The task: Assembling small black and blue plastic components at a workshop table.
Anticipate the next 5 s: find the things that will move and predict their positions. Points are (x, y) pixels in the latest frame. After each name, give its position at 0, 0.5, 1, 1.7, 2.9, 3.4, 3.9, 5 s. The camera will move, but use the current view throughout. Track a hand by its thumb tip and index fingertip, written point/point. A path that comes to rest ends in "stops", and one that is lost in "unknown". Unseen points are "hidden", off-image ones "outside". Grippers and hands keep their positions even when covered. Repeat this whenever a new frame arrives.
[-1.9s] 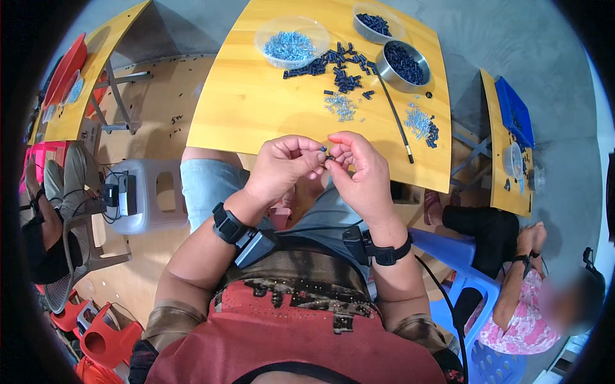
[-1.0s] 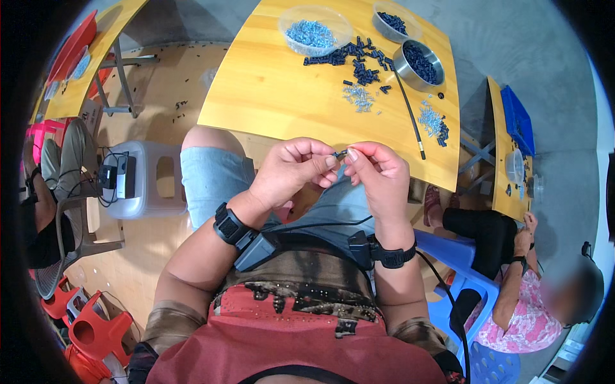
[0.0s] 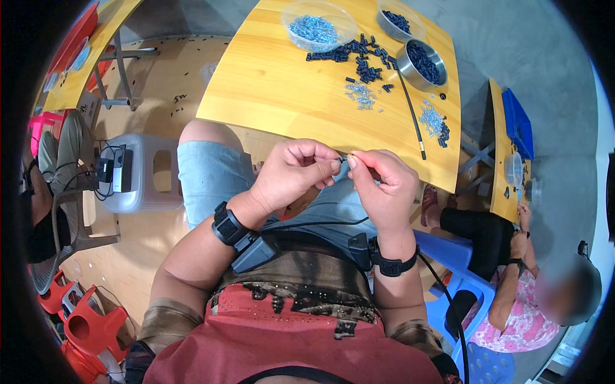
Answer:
small black plastic sleeve: (343, 158) (339, 158) (336, 156) (334, 156) (335, 156) (333, 153) (336, 158) (338, 178)
left hand: (334, 167)/(337, 165) (332, 166)/(334, 165) (329, 164)/(331, 163) (328, 165)/(331, 165) (331, 164)/(334, 163) (323, 155)/(331, 159) (326, 158)/(336, 165) (332, 173)/(336, 179)
right hand: (354, 162)/(354, 156) (349, 162)/(352, 157) (347, 158)/(349, 154) (345, 159)/(348, 155) (344, 160)/(344, 156) (330, 172)/(339, 149) (332, 177)/(340, 156) (331, 192)/(337, 173)

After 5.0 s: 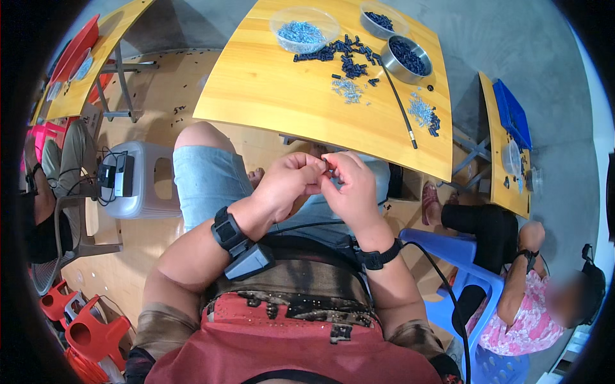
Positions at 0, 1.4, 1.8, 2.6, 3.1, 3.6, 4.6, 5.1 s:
small black plastic sleeve: (328, 168) (337, 161) (333, 157) hidden hidden hidden hidden hidden
left hand: (321, 163)/(325, 170) (323, 151)/(326, 157) (323, 150)/(326, 155) (334, 173)/(337, 177) (329, 167)/(334, 172) (322, 159)/(332, 162) (325, 128)/(335, 133) (310, 115)/(321, 117)
right hand: (321, 182)/(326, 163) (327, 160)/(332, 159) (327, 159)/(332, 155) (419, 177)/(417, 178) (457, 294)/(446, 294) outside (409, 114)/(409, 98) (374, 88)/(375, 86)

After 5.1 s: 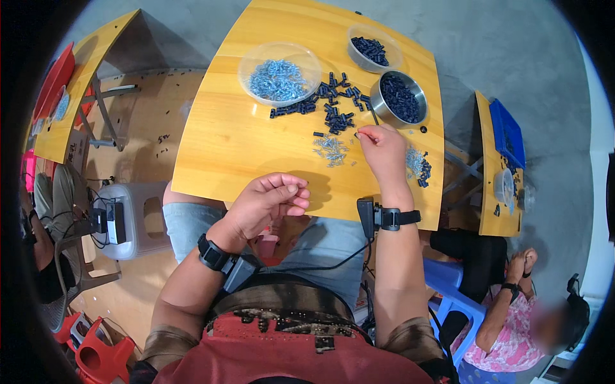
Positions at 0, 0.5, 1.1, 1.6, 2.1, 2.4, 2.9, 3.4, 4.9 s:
small black plastic sleeve: (357, 134) (342, 157) (319, 194) (306, 214) (306, 218) (309, 217) (307, 216) (306, 208) (297, 186)
left hand: (290, 188)/(302, 186) (291, 188)/(303, 186) (300, 197)/(308, 193) (295, 208)/(302, 207) (297, 216)/(305, 210) (302, 218)/(309, 213) (303, 220)/(306, 214) (298, 212)/(302, 208) (293, 191)/(296, 189)
right hand: (361, 138)/(362, 135) (358, 142)/(362, 140) (316, 200)/(325, 192) (309, 223)/(309, 212) (310, 227)/(313, 217) (311, 225)/(314, 217) (310, 226)/(314, 218) (308, 224)/(311, 210) (332, 179)/(335, 175)

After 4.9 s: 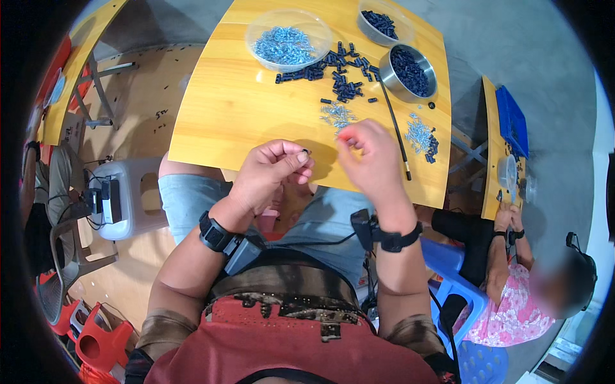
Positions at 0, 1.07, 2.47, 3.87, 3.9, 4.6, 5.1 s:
small black plastic sleeve: (306, 152) (313, 189) (333, 241) (320, 221) (320, 221) (316, 200) (314, 182)
left hand: (301, 157)/(304, 156) (305, 199)/(309, 190) (326, 253)/(329, 241) (314, 230)/(318, 221) (313, 229)/(318, 221) (313, 205)/(318, 204) (316, 192)/(320, 194)
right hand: (342, 146)/(345, 142) (320, 207)/(323, 200) (342, 243)/(344, 241) (328, 223)/(330, 220) (327, 223)/(329, 220) (321, 217)/(325, 207) (320, 202)/(327, 196)

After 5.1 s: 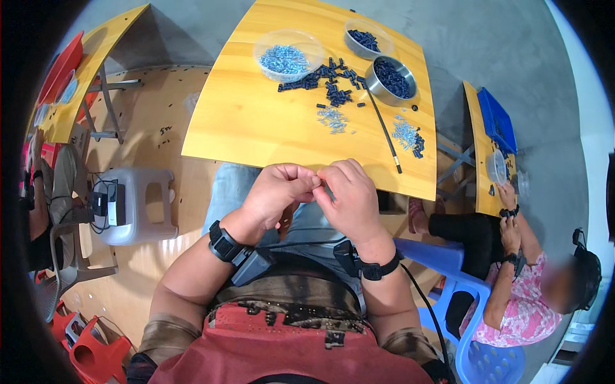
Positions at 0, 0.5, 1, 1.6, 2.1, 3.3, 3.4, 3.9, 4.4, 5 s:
small black plastic sleeve: (312, 171) (310, 159) (306, 137) (301, 137) (301, 136) (299, 138) (299, 138) (298, 139) (302, 136) (311, 142)
left hand: (314, 179)/(318, 183) (303, 160)/(305, 163) (300, 138)/(303, 141) (294, 138)/(298, 138) (294, 141)/(299, 137) (292, 142)/(297, 140) (293, 142)/(298, 140) (292, 143)/(296, 140) (296, 141)/(299, 141) (308, 146)/(308, 144)
right hand: (318, 185)/(324, 180) (336, 164)/(339, 152) (366, 137)/(366, 135) (361, 133)/(361, 130) (358, 139)/(357, 134) (366, 109)/(366, 106) (364, 109)/(364, 106) (353, 107)/(353, 106) (346, 133)/(350, 128) (323, 153)/(323, 148)

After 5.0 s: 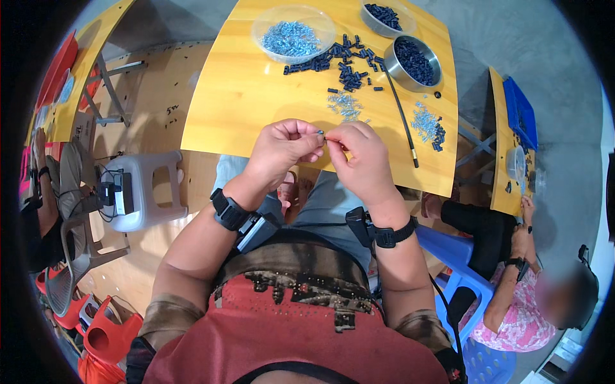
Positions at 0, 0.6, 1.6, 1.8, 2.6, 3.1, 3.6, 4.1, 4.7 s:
small black plastic sleeve: (320, 132) (327, 142) (331, 152) (331, 153) (325, 149) (324, 147) (325, 148) (325, 153) hidden
left hand: (317, 137)/(317, 134) (319, 148)/(321, 144) (321, 156)/(326, 155) (319, 154)/(326, 154) (322, 154)/(321, 155) (321, 153)/(322, 154) (321, 149)/(322, 155) (324, 158)/(325, 165) (318, 177)/(320, 183)
right hand: (333, 147)/(333, 142) (336, 149)/(335, 145) (341, 154)/(342, 150) (341, 152)/(343, 148) (336, 149)/(337, 146) (331, 154)/(332, 144) (323, 160)/(327, 146) (326, 166)/(331, 157) (323, 186)/(328, 181)

